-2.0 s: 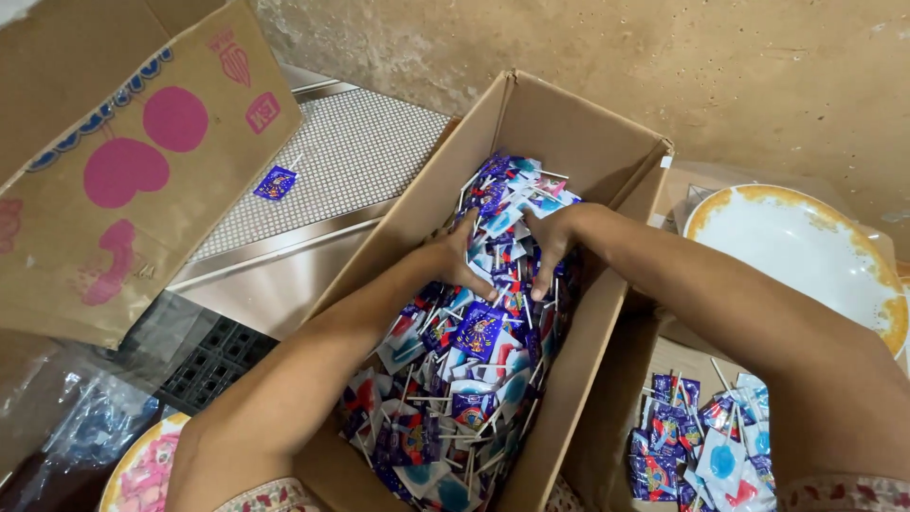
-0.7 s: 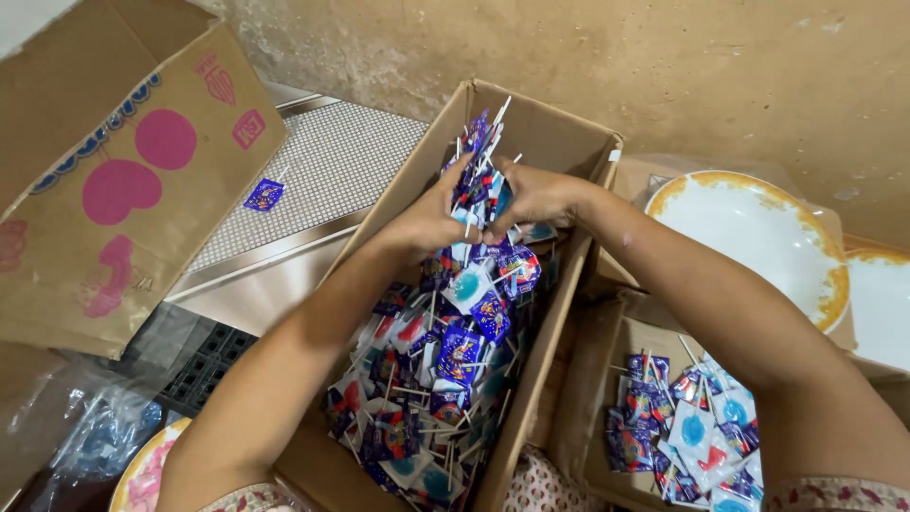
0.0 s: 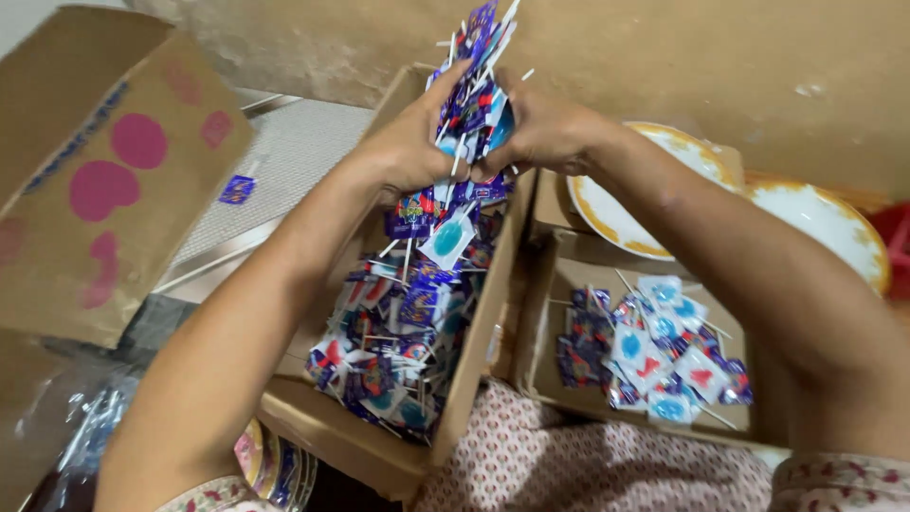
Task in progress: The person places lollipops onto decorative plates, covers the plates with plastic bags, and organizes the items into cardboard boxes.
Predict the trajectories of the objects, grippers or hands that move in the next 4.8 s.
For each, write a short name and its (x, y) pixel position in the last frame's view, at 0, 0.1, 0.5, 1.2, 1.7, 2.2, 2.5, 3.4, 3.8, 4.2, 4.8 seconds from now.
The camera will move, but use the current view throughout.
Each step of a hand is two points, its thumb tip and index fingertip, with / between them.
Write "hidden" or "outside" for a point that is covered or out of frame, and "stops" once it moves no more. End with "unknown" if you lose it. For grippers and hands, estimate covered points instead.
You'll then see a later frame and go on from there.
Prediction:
bunch of wrapped lollipops: (469, 121) (506, 124) (717, 253) (679, 316) hidden hidden hidden hidden hidden hidden hidden
bunch of wrapped lollipops: hidden hidden hidden hidden hidden hidden (367, 285) (381, 259) (383, 231) (390, 170) (415, 143)
left hand: (465, 178)/(470, 57) (506, 184)/(514, 54) (676, 332)/(740, 218) (623, 314)/(676, 284) (439, 235)/(460, 178) (336, 353)/(336, 268) (323, 365)/(326, 267) (378, 299)/(378, 242) (384, 256)/(363, 190) (405, 211)/(383, 132) (432, 198)/(407, 100)
right hand: (489, 173)/(473, 97) (525, 178)/(516, 99) (645, 308)/(699, 263) (698, 343)/(734, 287) (602, 249)/(589, 218) (421, 279)/(382, 218) (414, 258)/(381, 200) (396, 283)/(373, 228) (417, 253)/(389, 205) (403, 208)/(385, 152) (432, 188)/(407, 129)

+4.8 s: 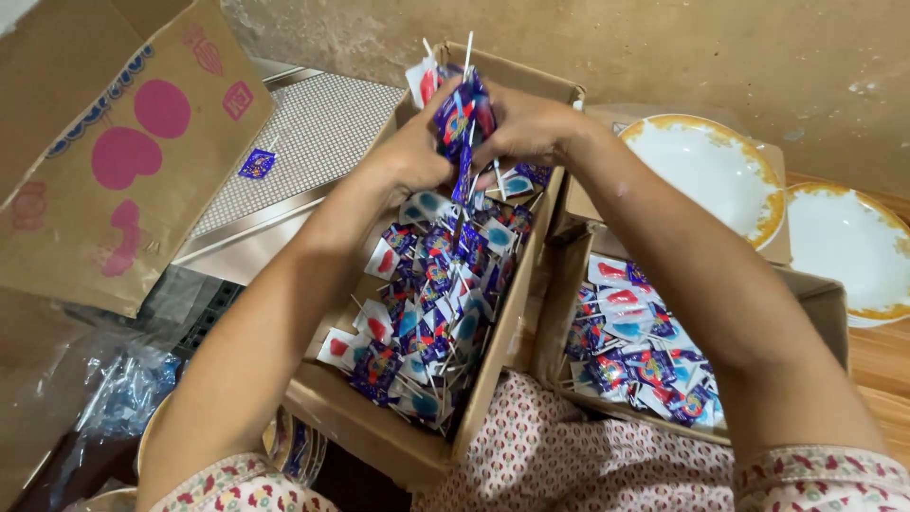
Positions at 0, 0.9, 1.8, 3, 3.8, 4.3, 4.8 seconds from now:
bunch of wrapped lollipops: (462, 121) (744, 319) hidden hidden hidden hidden hidden
bunch of wrapped lollipops: hidden hidden hidden (418, 200) (421, 212) (416, 180) (452, 135)
left hand: (476, 181)/(454, 75) (729, 365)/(774, 269) (460, 138)/(459, 105) (382, 255)/(370, 177) (426, 251)/(409, 176) (423, 223)/(405, 142) (445, 188)/(444, 78)
right hand: (478, 170)/(454, 105) (741, 357)/(746, 284) (620, 155)/(599, 119) (474, 209)/(449, 153) (449, 242)/(423, 180) (440, 227)/(410, 174) (485, 199)/(445, 120)

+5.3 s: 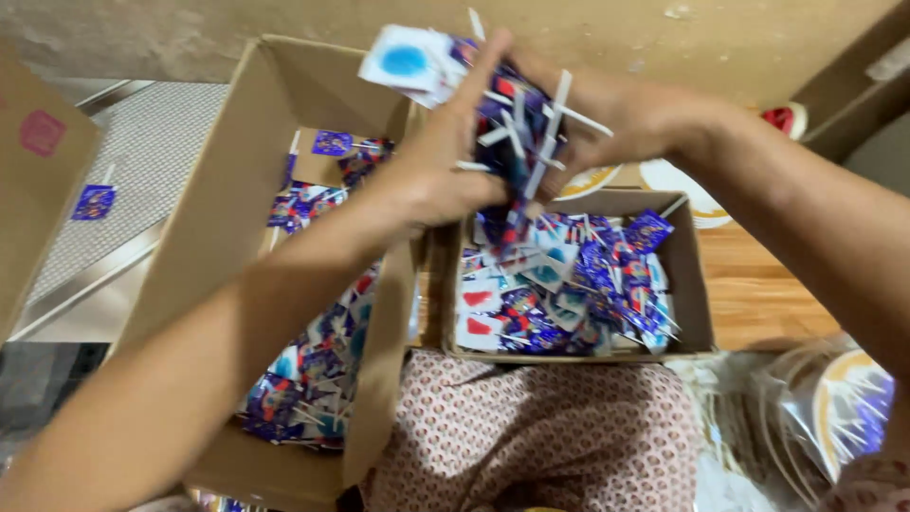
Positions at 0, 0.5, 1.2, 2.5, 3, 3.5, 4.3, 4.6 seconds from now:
large plain cardboard box: (277, 270) (277, 270) (277, 270) (302, 287) (137, 232) (154, 235) (108, 226) (99, 218)
bunch of wrapped lollipops: (509, 131) (616, 267) (586, 278) hidden hidden hidden hidden hidden
left hand: (496, 192)/(504, 38) (609, 301)/(614, 211) (532, 262)/(560, 243) (131, 331)/(115, 321) outside outside (141, 265)/(137, 233) (259, 276)/(245, 227)
right hand: (552, 195)/(501, 106) (629, 313)/(602, 215) (644, 229)/(609, 201) (342, 247)/(389, 211) (186, 143)/(218, 143) (161, 148)/(196, 156) (208, 150)/(249, 143) (334, 231)/(339, 203)

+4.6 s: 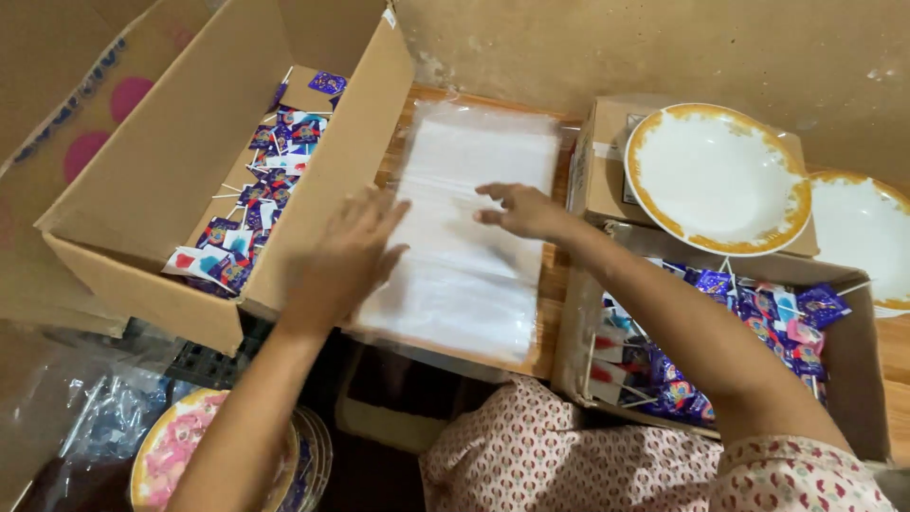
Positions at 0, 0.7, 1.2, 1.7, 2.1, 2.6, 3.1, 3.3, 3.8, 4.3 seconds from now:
clear plastic bag: (462, 225) (477, 237) (544, 136) (784, 73) (740, 166) (555, 177) (481, 211) stops
white plate with gold rim: (718, 179) (718, 179) (718, 179) (718, 179) (718, 179) (718, 179) (726, 190) (727, 195) (725, 200) (717, 201)
left hand: (403, 245)/(407, 197) (430, 255)/(430, 254) (475, 100)/(475, 82) (658, 87)/(621, 28) (650, 179)/(642, 162) (490, 166)/(488, 156) (407, 221)/(394, 177) (604, 205)/(594, 169) (641, 160)/(645, 139) (642, 148)/(636, 124)
right hand: (477, 218)/(481, 193) (524, 266)/(523, 260) (631, 103)/(626, 98) outside (850, 243)/(843, 238) (808, 241)/(792, 242) (819, 238)/(821, 235) (793, 243)/(822, 224) (784, 248)/(811, 236) (794, 182)/(817, 166)

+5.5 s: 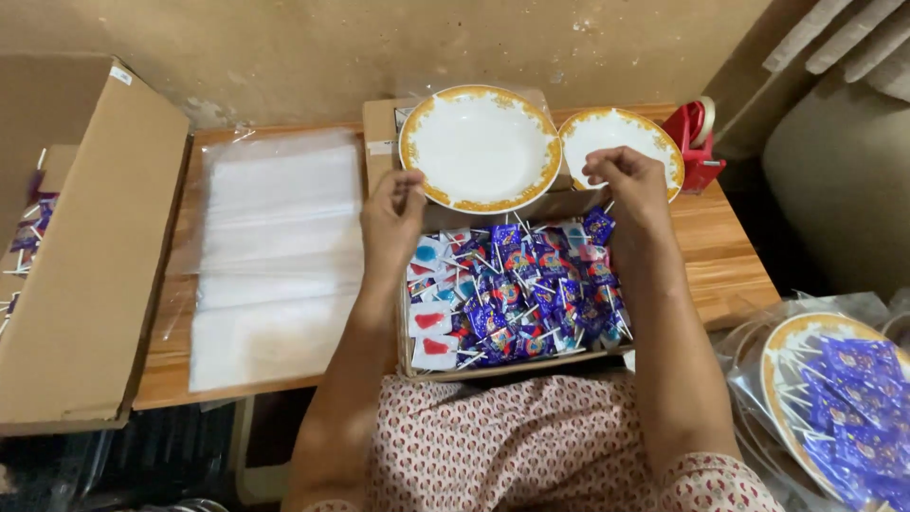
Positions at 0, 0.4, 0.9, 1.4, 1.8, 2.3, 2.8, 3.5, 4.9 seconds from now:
purple-wrapped lollipop: hidden hidden hidden hidden (472, 274) (464, 191) (457, 154) (453, 143) (453, 143)
purple-wrapped lollipop: hidden hidden hidden hidden (525, 223) (516, 183) (502, 146) (492, 133) (492, 133)
left hand: (422, 190)/(426, 178) (487, 305)/(515, 278) (452, 276)/(451, 279) (467, 322)/(464, 317) (454, 295)/(451, 284) (446, 200)/(444, 197) (446, 165)/(449, 162) (447, 224)/(451, 227) (444, 253)/(452, 256)
right hand: (591, 161)/(591, 158) (544, 267)/(557, 247) (547, 276)/(563, 277) (561, 284)/(564, 281) (546, 258)/(545, 248) (552, 192)/(550, 183) (520, 172)/(520, 166) (562, 218)/(554, 210) (556, 245)/(552, 233)

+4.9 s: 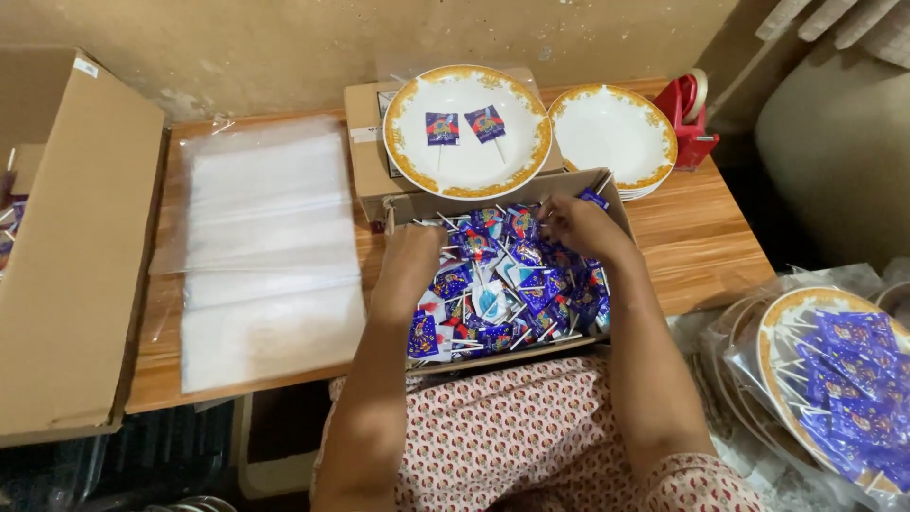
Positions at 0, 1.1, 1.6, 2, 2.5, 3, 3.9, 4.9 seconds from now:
purple-wrapped lollipop: hidden (439, 174) (448, 144) (453, 131) stops
purple-wrapped lollipop: hidden hidden hidden hidden hidden hidden (449, 228) (457, 164)
purple-wrapped lollipop: hidden hidden hidden hidden hidden hidden (567, 223) (517, 150)
left hand: (434, 246)/(442, 249) (420, 201)/(414, 197) (435, 175)/(435, 167) (435, 167)/(434, 158) (432, 250)/(434, 251) (444, 268)/(439, 261) (429, 256)/(425, 249) (443, 192)/(435, 186)
right hand: (548, 235)/(543, 223) (500, 161)/(504, 159) (504, 155)/(507, 149) (520, 151)/(518, 145) (570, 221)/(568, 215) (568, 251)/(581, 253) (574, 242)/(579, 239) (532, 163)/(533, 160)

